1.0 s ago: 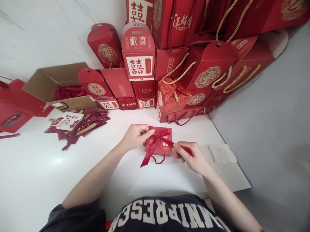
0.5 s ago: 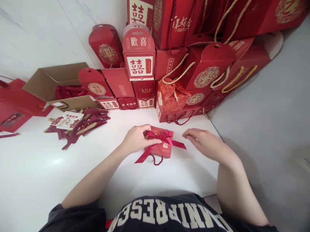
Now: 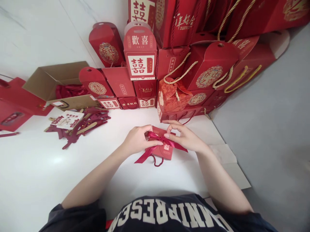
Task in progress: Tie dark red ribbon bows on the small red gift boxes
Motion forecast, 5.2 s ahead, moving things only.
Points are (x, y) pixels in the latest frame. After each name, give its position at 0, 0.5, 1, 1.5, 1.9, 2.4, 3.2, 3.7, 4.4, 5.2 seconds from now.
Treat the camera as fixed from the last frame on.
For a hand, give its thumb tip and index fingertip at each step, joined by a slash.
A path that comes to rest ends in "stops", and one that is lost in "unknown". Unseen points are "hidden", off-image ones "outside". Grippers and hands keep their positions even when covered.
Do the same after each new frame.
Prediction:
dark red ribbon bow: (161, 139) (161, 140) (161, 140) (160, 138) (161, 137) (161, 138) (162, 141) (162, 140) (163, 140) (160, 147)
left hand: (163, 144)/(149, 139) (163, 144)/(152, 140) (162, 144)/(155, 138) (155, 128)/(146, 137) (155, 134)/(145, 141) (158, 135)/(142, 138) (162, 138)/(146, 140) (162, 139)/(146, 139) (162, 137)/(145, 139) (166, 150)/(150, 143)
right hand: (166, 136)/(169, 138) (168, 137)/(172, 143) (170, 137)/(172, 143) (170, 135)/(172, 142) (181, 129)/(179, 142) (179, 149)/(179, 152) (176, 162)/(176, 160) (155, 160)/(151, 160) (184, 155)/(181, 154) (168, 168)/(165, 160)

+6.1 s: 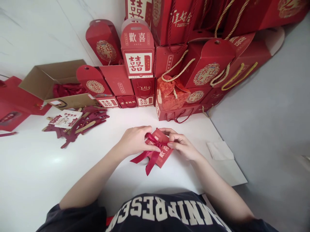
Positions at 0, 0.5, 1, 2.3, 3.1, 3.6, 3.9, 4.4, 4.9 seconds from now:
small red gift box with white characters and red cord handles: (159, 148) (161, 151) (161, 149) (44, 169) outside stops
dark red ribbon bow: (157, 146) (160, 147) (162, 146) (24, 168) hidden hidden hidden hidden hidden
left hand: (162, 151)/(147, 140) (156, 150)/(146, 144) (152, 152)/(145, 144) (57, 170)/(29, 150) (81, 127)/(78, 123) (156, 140)/(153, 126) (152, 138)/(151, 126) unknown
right hand: (167, 143)/(176, 147) (169, 137)/(174, 144) (171, 136)/(174, 145) (177, 136)/(175, 130) (178, 129)/(177, 121) (198, 78)/(205, 74) (182, 94)/(187, 93) (186, 95)/(187, 95) (184, 98)/(187, 97)

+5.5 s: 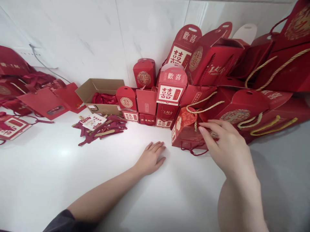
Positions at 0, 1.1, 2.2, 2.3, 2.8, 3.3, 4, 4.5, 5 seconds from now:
orange-red patterned gift box with gold cord handles: (190, 122) (188, 125) (159, 159) (158, 163) (159, 164) (159, 161) (156, 163) (152, 162) (151, 164)
left hand: (164, 159)/(167, 149) (164, 159)/(167, 150) (149, 148)/(158, 145) (152, 150)/(160, 146) (152, 152)/(162, 149) (148, 167)/(152, 139) (146, 145)/(160, 153) (145, 182)/(144, 143) (130, 166)/(139, 146)
right hand: (203, 129)/(201, 125) (206, 128)/(204, 126) (169, 167)/(165, 162) (165, 166)/(166, 163) (176, 147)/(178, 153) (182, 154)/(181, 160) (196, 163)/(181, 146) (165, 169)/(171, 147) (166, 164)/(166, 148)

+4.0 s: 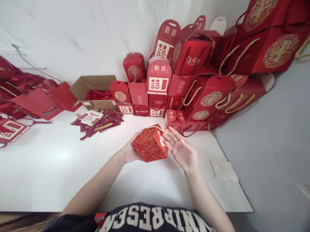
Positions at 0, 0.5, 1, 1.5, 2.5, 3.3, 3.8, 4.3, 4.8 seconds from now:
long dark red ribbon: hidden hidden hidden hidden (71, 87) (141, 123) (139, 122) (163, 130) (163, 139)
left hand: (141, 131)/(154, 138) (143, 161)/(139, 131) (129, 150)/(135, 134) unknown
right hand: (180, 138)/(169, 128) (158, 148)/(162, 131) (159, 144)/(158, 133) (160, 141)/(158, 136) (161, 140)/(159, 138) (138, 135)/(144, 147) (160, 136)/(162, 146) (200, 148)/(199, 153) (168, 129)/(165, 131)

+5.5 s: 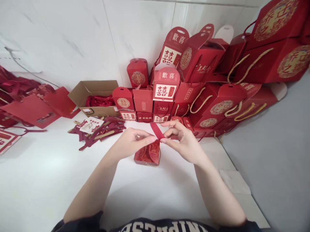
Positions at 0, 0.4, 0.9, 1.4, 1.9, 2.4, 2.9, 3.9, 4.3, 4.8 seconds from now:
long dark red ribbon: (159, 133) (162, 143) (163, 146) (162, 144) (167, 153) (166, 156) (163, 156) (152, 149) (151, 150) (147, 147)
left hand: (155, 138)/(157, 143) (158, 138)/(156, 139) (157, 140)/(158, 140) (156, 140)/(155, 139) (146, 154)/(150, 145) (152, 151)/(152, 150) (149, 142)/(150, 140) (138, 150)/(136, 148) (138, 140)/(138, 143) (139, 141)/(139, 143)
right hand: (162, 139)/(163, 127) (165, 136)/(162, 134) (165, 142)/(165, 148) (161, 141)/(166, 149) (165, 148)/(175, 154) (163, 150)/(168, 159) (156, 145)/(153, 148) (140, 142)/(142, 149) (141, 143)/(143, 148) (142, 142)/(141, 137)

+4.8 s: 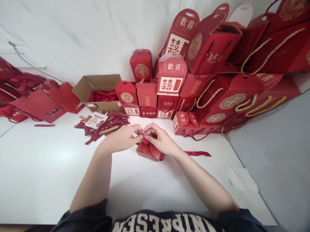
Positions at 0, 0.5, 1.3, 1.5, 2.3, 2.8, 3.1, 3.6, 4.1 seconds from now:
orange-red patterned gift box with gold cord handles: (151, 149) (151, 149) (151, 149) (151, 149) (151, 149) (151, 149) (151, 149) (151, 149) (151, 156)
long dark red ribbon: (150, 142) (149, 141) (140, 138) (140, 140) (150, 151) (154, 144) (154, 144) (156, 146) (176, 135)
left hand: (142, 136)/(142, 138) (108, 119)/(107, 120) (78, 118)/(82, 120) (71, 120)/(75, 122) (149, 133)/(146, 122) (162, 133)/(155, 133) (163, 134)/(155, 131) (157, 133)/(156, 127) (153, 163)/(166, 142)
right hand: (146, 138)/(144, 132) (170, 133)/(168, 136) (174, 145)/(178, 150) (183, 140)/(187, 145) (179, 125)/(180, 128) (160, 137)/(158, 142) (161, 138)/(160, 146) (162, 137)/(164, 144) (197, 118)/(195, 119)

